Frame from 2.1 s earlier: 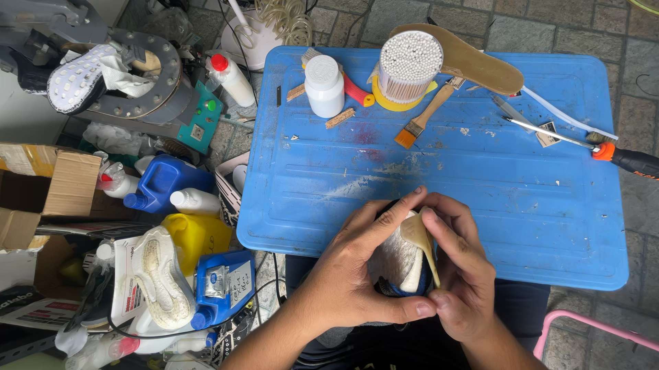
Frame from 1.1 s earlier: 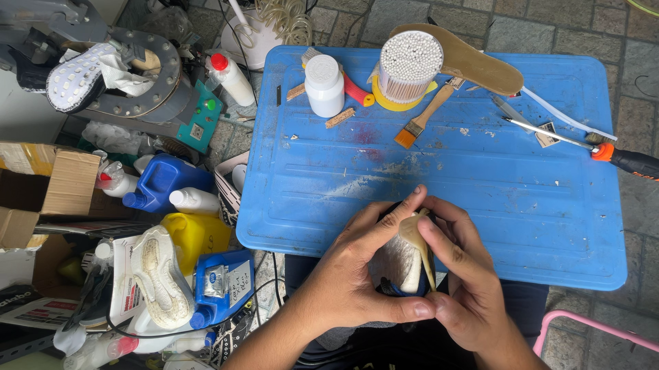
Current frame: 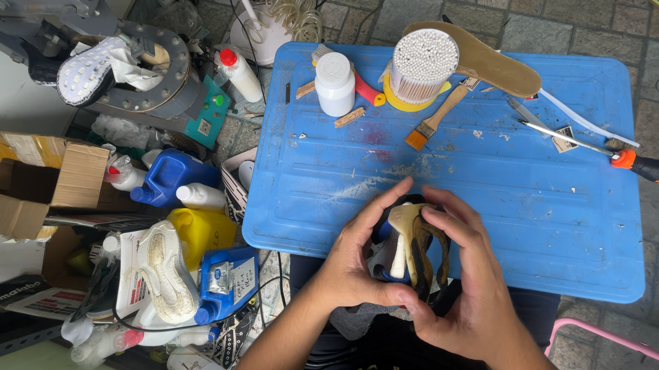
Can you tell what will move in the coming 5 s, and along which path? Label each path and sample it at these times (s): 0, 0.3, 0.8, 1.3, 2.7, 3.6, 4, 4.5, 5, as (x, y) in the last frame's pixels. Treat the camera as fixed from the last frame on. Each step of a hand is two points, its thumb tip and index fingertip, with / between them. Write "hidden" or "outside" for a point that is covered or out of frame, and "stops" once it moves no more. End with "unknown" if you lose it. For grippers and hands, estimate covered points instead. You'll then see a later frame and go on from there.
shoe sole assembly (tan-black outsole, white midsole, grey-blue fabric): (410, 252) (401, 256) (396, 246) (392, 235) (395, 234) (393, 233) (397, 230) (402, 229) (403, 230)
left hand: (412, 305)/(400, 185) (393, 313)/(395, 194) (391, 294)/(371, 225) (391, 271)/(377, 222) (384, 277)/(375, 265) (374, 271)/(370, 264) (377, 272)/(374, 264) (385, 268)/(382, 259) (386, 269)/(385, 261)
right hand: (400, 291)/(430, 211) (396, 303)/(427, 220) (394, 294)/(406, 229) (385, 287)/(394, 220) (390, 278)/(398, 213) (380, 286)/(395, 232) (387, 284)/(397, 236) (389, 282)/(401, 233) (393, 282)/(404, 234)

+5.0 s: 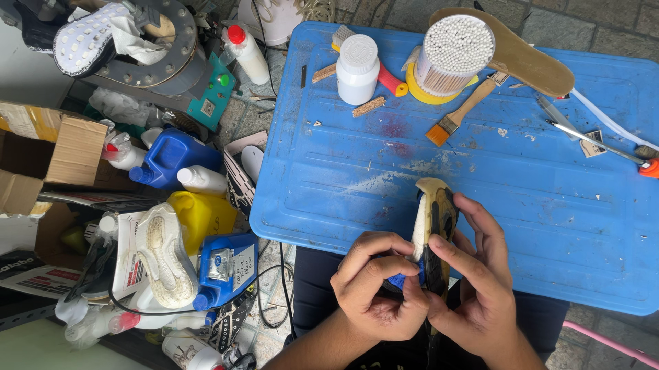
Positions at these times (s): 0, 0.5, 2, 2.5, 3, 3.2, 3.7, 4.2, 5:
left hand: (409, 275)/(410, 267) (418, 270)/(416, 266) (436, 261)/(419, 273) (416, 253)/(416, 234) (445, 263)/(434, 229) (445, 257)/(433, 235) (444, 251)/(440, 240) (447, 255)/(440, 245) (440, 265)/(430, 244)
right hand: (415, 289)/(432, 240) (431, 287)/(436, 238) (428, 282)/(438, 247) (441, 283)/(444, 245) (450, 275)/(458, 242) (453, 273)/(459, 240) (453, 273)/(456, 239) (449, 272)/(455, 239) (443, 277)/(450, 243)

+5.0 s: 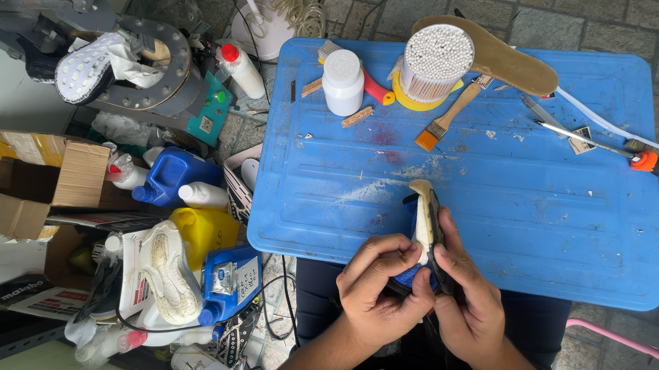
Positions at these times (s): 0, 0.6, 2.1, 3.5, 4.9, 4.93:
shoe sole assembly (tan-black outsole, white midsole, grey-blue fabric): (424, 238) (421, 250) (418, 245) (392, 245) (398, 230) (398, 230)
left hand: (427, 270)/(415, 251) (439, 293)/(401, 260) (401, 299)/(390, 284) (376, 251)/(350, 199) (392, 258)/(374, 230) (392, 261)/(376, 229)
right hand: (434, 282)/(436, 247) (430, 296)/(421, 264) (411, 284)/(443, 220) (441, 217)/(452, 203) (401, 247)/(407, 208) (402, 247)/(408, 208)

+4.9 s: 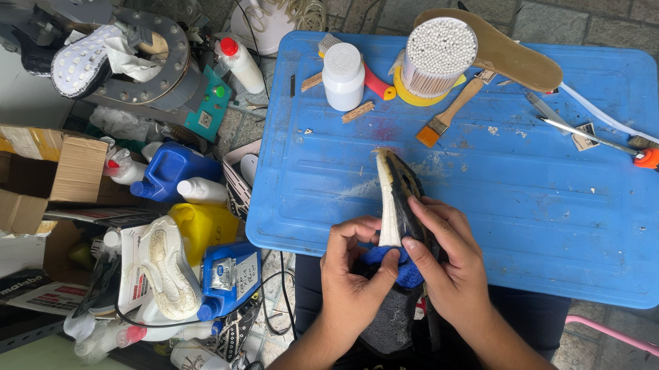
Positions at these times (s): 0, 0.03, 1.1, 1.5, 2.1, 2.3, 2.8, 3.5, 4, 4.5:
shoe sole assembly (tan-black outsole, white midsole, grey-blue fabric): (402, 224) (401, 224) (405, 219) (407, 213) (411, 212) (411, 211) (412, 211) (416, 208) stops
left hand: (395, 252)/(377, 224) (395, 256)/(378, 223) (400, 243)/(394, 213) (406, 240)/(392, 196) (410, 242)/(399, 201) (409, 243)/(400, 201) (412, 238)/(407, 215) (420, 245)/(412, 209) (422, 246)/(417, 200) (428, 239)/(417, 194)
right hand: (404, 241)/(410, 201) (405, 241)/(412, 202) (413, 245)/(424, 205) (416, 241)/(420, 199) (422, 245)/(425, 203) (422, 246)/(426, 204) (424, 245)/(426, 204) (433, 234)/(428, 196) (432, 228)/(428, 190) (430, 229)/(427, 190)

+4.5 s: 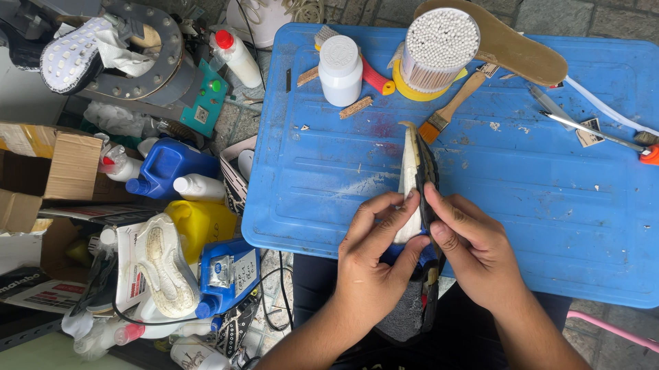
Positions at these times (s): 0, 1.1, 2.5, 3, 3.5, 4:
shoe sole assembly (tan-black outsole, white midsole, grey-blue fabric): (418, 203) (414, 205) (434, 221) (413, 228) (439, 218) (429, 208)
left hand: (428, 240)/(418, 194) (407, 226)/(391, 207) (442, 276)/(414, 214) (355, 208)/(365, 173) (486, 299)/(426, 198) (432, 225)/(421, 155)
right hand: (431, 230)/(428, 189) (423, 234)/(425, 189) (415, 270)/(422, 236) (503, 259)/(507, 193) (452, 272)/(481, 251) (434, 309)/(429, 289)

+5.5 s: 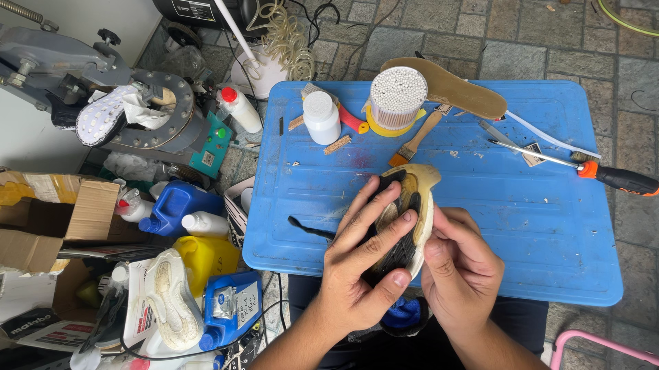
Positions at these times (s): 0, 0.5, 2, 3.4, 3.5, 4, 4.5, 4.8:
shoe sole assembly (tan-black outsole, white midsole, grey-blue fabric): (399, 231) (397, 229) (379, 223) (372, 208) (375, 205) (373, 199) (364, 196) (363, 196)
right hand: (433, 245)/(436, 213) (428, 243)/(434, 208) (397, 249)/(405, 212) (384, 256)/(397, 228) (383, 251)/(396, 222) (388, 237)/(397, 216) (380, 238)/(388, 201) (381, 235)/(388, 200)

